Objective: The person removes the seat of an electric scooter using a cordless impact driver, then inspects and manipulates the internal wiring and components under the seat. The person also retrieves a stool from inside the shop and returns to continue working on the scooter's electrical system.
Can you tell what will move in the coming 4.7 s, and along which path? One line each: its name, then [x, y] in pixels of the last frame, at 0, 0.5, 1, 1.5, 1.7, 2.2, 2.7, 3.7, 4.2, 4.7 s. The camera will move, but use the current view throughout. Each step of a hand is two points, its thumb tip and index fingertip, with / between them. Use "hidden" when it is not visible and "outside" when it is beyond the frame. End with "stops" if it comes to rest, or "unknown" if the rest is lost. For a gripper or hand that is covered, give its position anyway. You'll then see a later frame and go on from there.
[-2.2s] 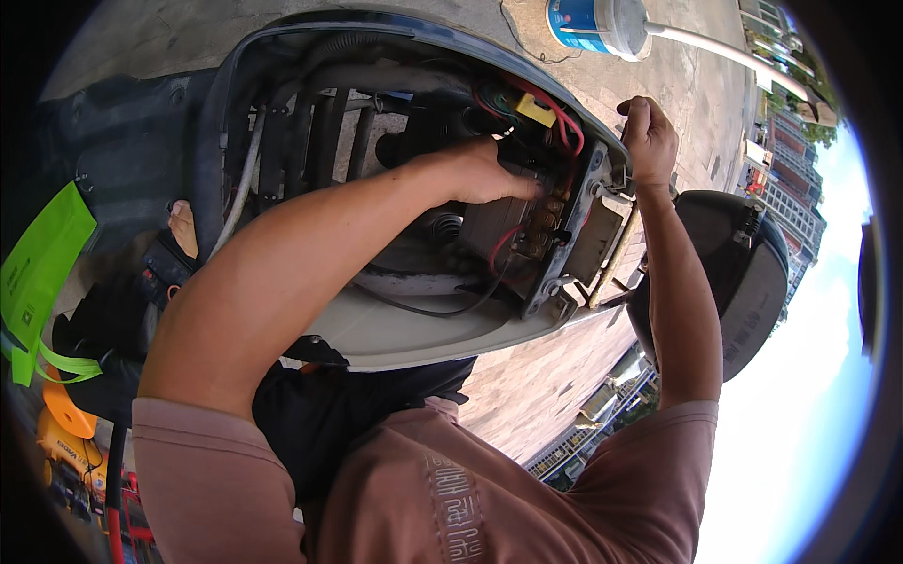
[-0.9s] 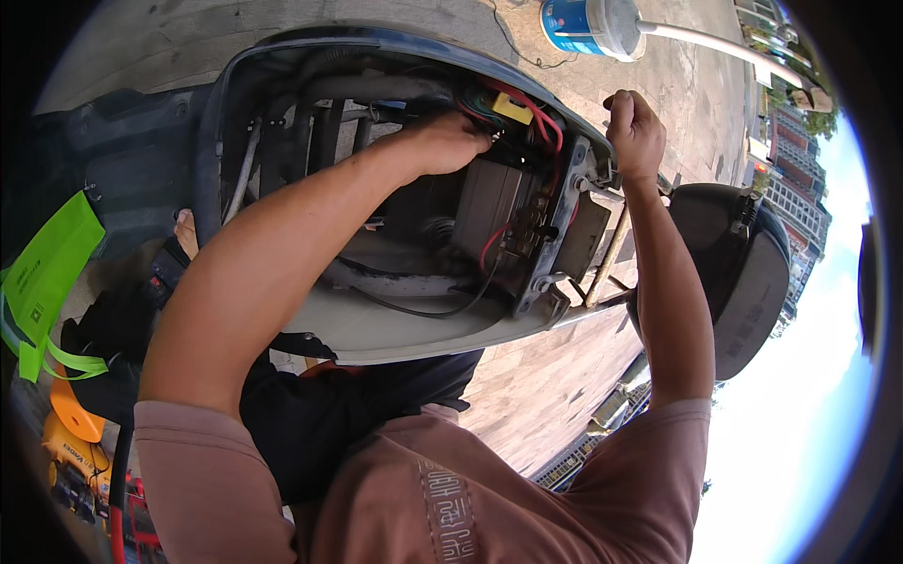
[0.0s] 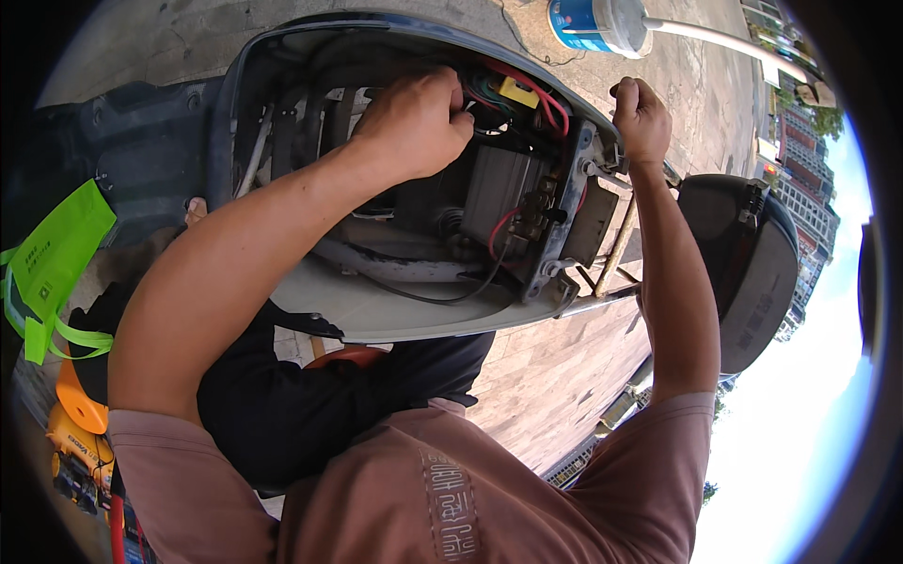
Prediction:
left hand: [464, 121]/[455, 104] [513, 154]/[523, 128] [479, 165]/[465, 140] [518, 191]/[492, 147] [519, 193]/[494, 149] [519, 190]/[495, 154] [526, 186]/[502, 156] [529, 192]/[497, 147] [532, 190]/[487, 151] [544, 188]/[498, 153]

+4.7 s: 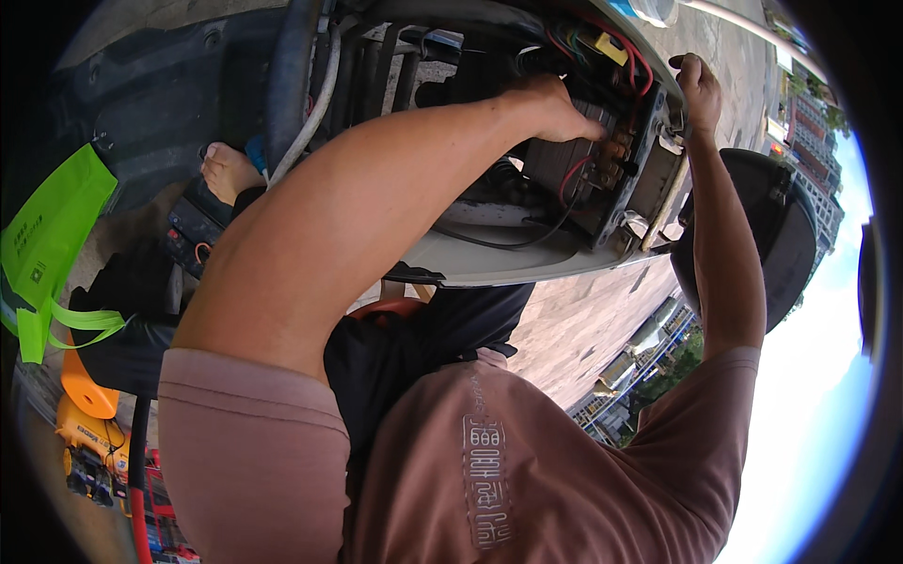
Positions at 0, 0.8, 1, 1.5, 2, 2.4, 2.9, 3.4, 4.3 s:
red wire bundle with yellow connector: [618, 48] [618, 48] [614, 59] [610, 55] [622, 50] [618, 51] [636, 51] [667, 68] [652, 88]
left hand: [603, 141]/[551, 103] [552, 126]/[541, 98] [547, 116]/[552, 106] [539, 107]/[553, 102] [558, 98]/[566, 88] [561, 95]/[562, 87] [608, 81]/[602, 85] [592, 77]/[589, 87] [558, 26]/[569, 66]
right hand: [687, 55]/[672, 58] [676, 64]/[664, 80] [672, 61]/[660, 76] [673, 57]/[663, 73] [675, 55]/[666, 68] [676, 54]/[667, 68] [675, 52]/[665, 65] [668, 49]/[661, 58] [662, 43]/[653, 51]

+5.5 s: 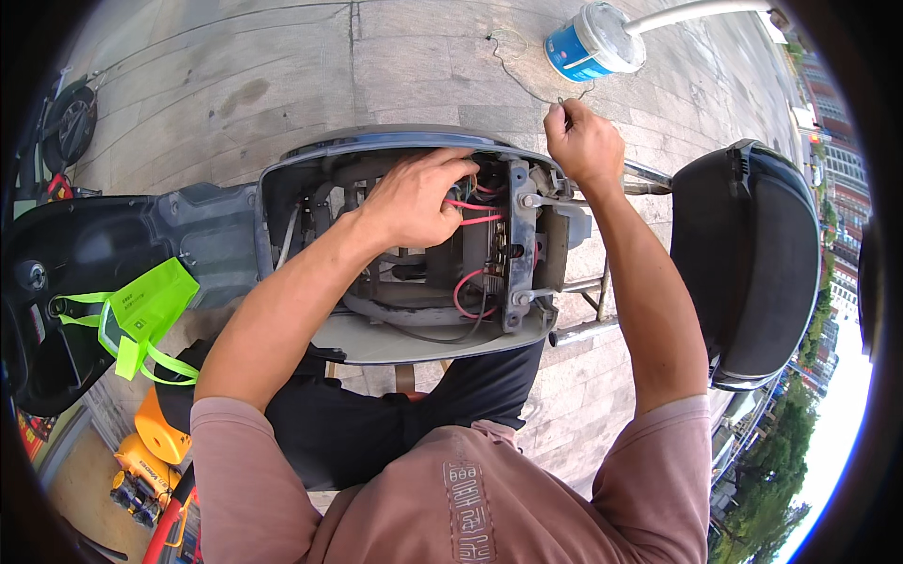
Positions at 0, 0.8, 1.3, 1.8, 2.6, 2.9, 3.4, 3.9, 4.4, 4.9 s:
left hand: [444, 202]/[474, 165] [460, 154]/[462, 150] [456, 159]/[456, 157] [460, 157]/[460, 153] [460, 176]/[444, 169] [440, 181]/[435, 163] [443, 193]/[451, 181] [466, 209]/[458, 184] [462, 186]/[463, 168] [458, 195]/[461, 180]

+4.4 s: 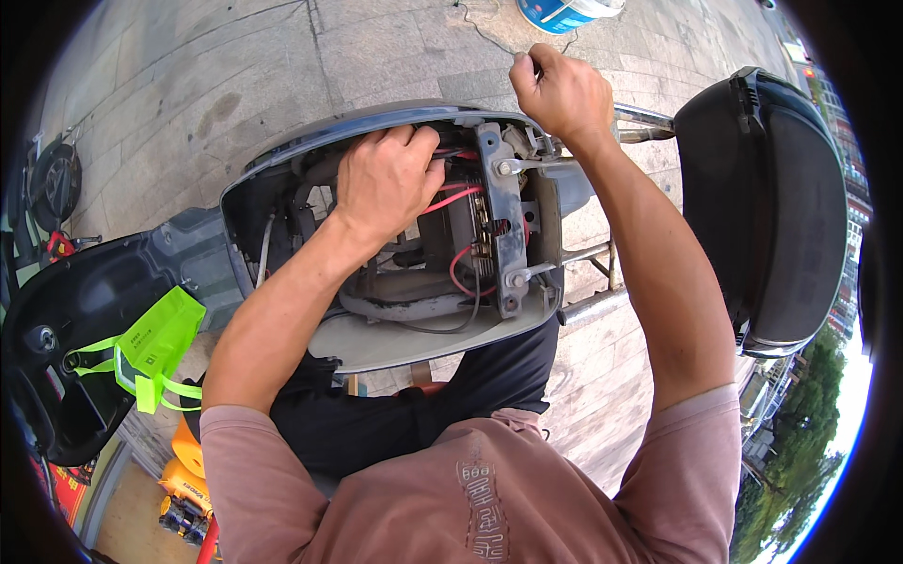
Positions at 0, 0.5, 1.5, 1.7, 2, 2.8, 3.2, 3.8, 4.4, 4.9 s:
red wire bundle with yellow connector: [443, 199] [443, 200] [416, 191] [417, 190] [417, 190] [420, 203] [419, 199] [414, 187] [445, 175] [431, 178]
left hand: [434, 164]/[431, 144] [432, 174]/[434, 157] [381, 135]/[382, 140] [391, 135]/[385, 149] [399, 157]/[406, 184] [410, 179]/[397, 174] [389, 173]/[386, 175] [378, 166]/[370, 149] [421, 191]/[437, 175] [400, 210]/[426, 188]

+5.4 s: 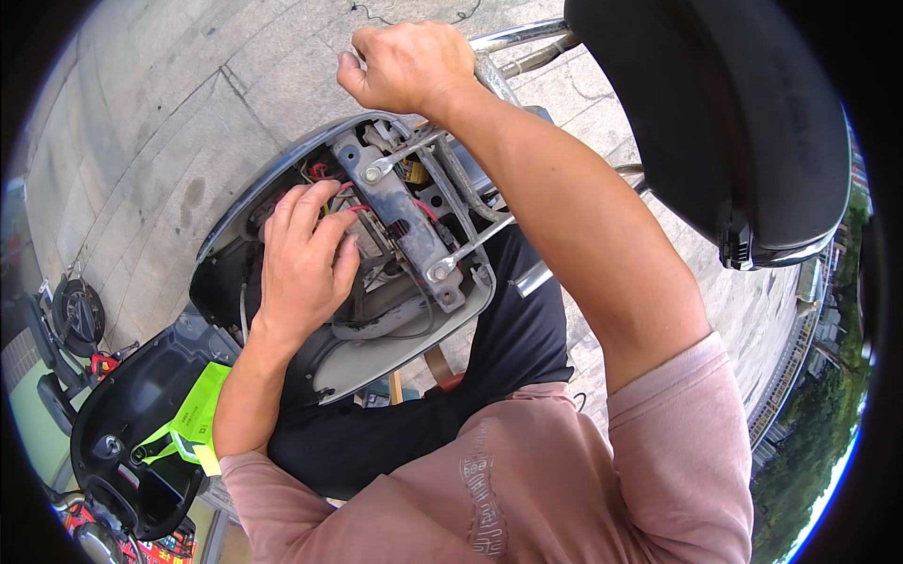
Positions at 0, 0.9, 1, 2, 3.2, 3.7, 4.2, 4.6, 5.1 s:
red wire bundle with yellow connector: [347, 197] [363, 207] [364, 207] [337, 216] [295, 228] [296, 223] [297, 226] [307, 208] [302, 216]
left hand: [346, 241]/[350, 210] [352, 204]/[344, 181] [352, 202]/[344, 182] [352, 202]/[348, 193] [386, 212]/[348, 174] [316, 147]/[354, 142] [319, 139]/[373, 137] [324, 119]/[394, 119] [314, 130]/[370, 116]
right hand: [349, 60]/[374, 61] [348, 58]/[377, 58] [347, 58]/[376, 58] [350, 58]/[376, 58] [407, 95]/[398, 75] [378, 203]/[429, 125] [386, 181]/[422, 123] [383, 162]/[411, 127] [372, 181]/[407, 136]

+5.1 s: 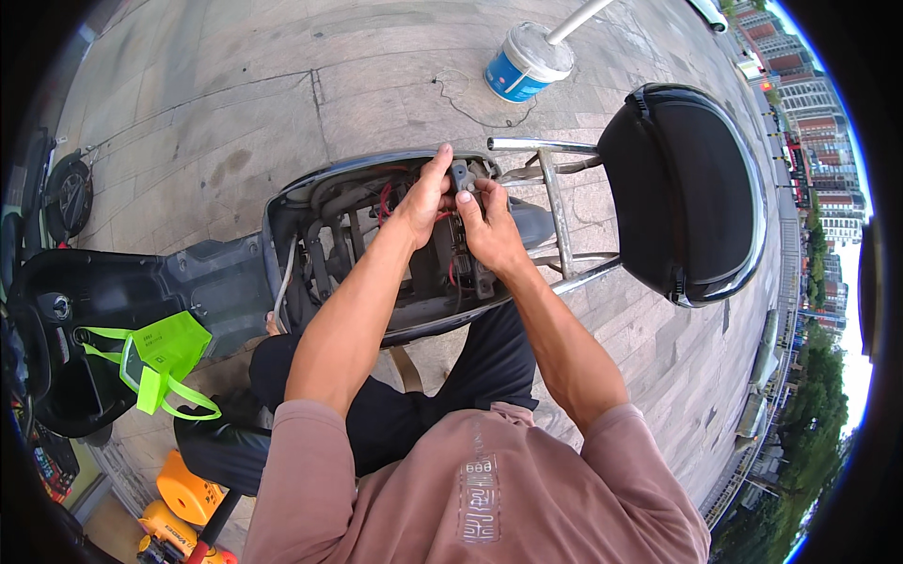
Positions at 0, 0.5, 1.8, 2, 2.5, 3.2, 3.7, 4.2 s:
left hand: [443, 146]/[460, 161] [441, 150]/[471, 170] [448, 159]/[437, 164] [446, 156]/[435, 169] [439, 147]/[476, 184] [432, 154]/[474, 183] [447, 155]/[475, 184] [442, 184]/[457, 186]
right hand: [460, 195]/[481, 183] [456, 211]/[491, 181] [493, 216]/[507, 187] [457, 208]/[492, 179] [455, 191]/[494, 171] [455, 198]/[492, 180] [457, 198]/[489, 177] [501, 190]/[508, 159]

